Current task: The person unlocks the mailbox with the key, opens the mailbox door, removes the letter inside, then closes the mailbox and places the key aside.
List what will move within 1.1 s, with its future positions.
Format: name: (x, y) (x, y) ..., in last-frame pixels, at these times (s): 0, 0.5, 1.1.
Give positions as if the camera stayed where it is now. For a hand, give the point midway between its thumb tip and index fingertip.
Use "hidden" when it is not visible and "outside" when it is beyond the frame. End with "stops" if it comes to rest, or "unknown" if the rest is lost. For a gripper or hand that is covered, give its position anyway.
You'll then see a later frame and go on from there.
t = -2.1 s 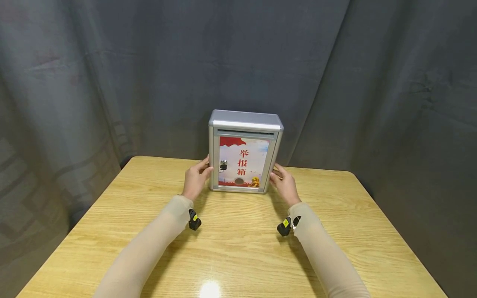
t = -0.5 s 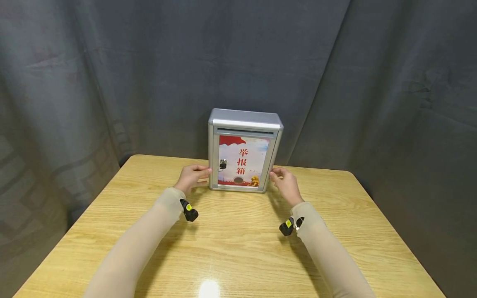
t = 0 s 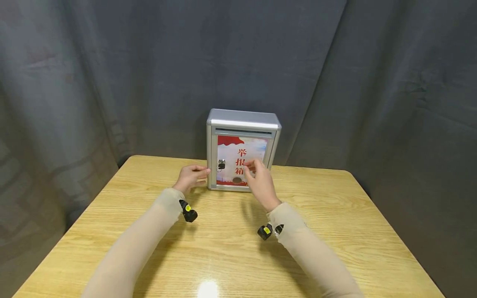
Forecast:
right hand: (246, 167) (223, 170) (222, 167)

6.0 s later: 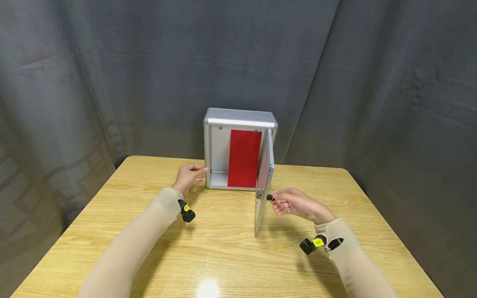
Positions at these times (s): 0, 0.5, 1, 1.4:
left hand: (207, 169) (214, 186) (231, 166) (233, 160)

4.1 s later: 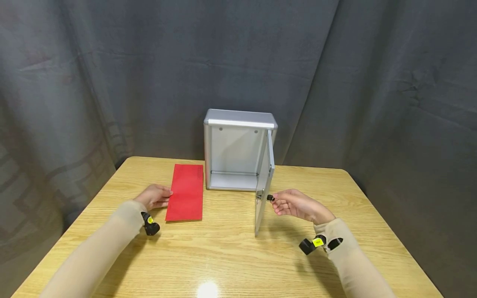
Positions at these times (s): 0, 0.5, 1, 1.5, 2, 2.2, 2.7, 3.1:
left hand: (172, 194) (174, 196) (174, 197) (172, 198) (172, 198) (177, 186) (202, 169) (207, 170)

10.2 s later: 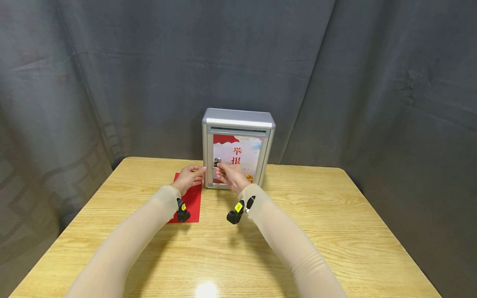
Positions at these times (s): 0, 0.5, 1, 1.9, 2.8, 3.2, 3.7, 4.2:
black-headed keys: (216, 163) (216, 163) (217, 164) (216, 167) (235, 199) (238, 203) stops
right hand: (218, 167) (218, 167) (218, 167) (217, 170) (240, 204) stops

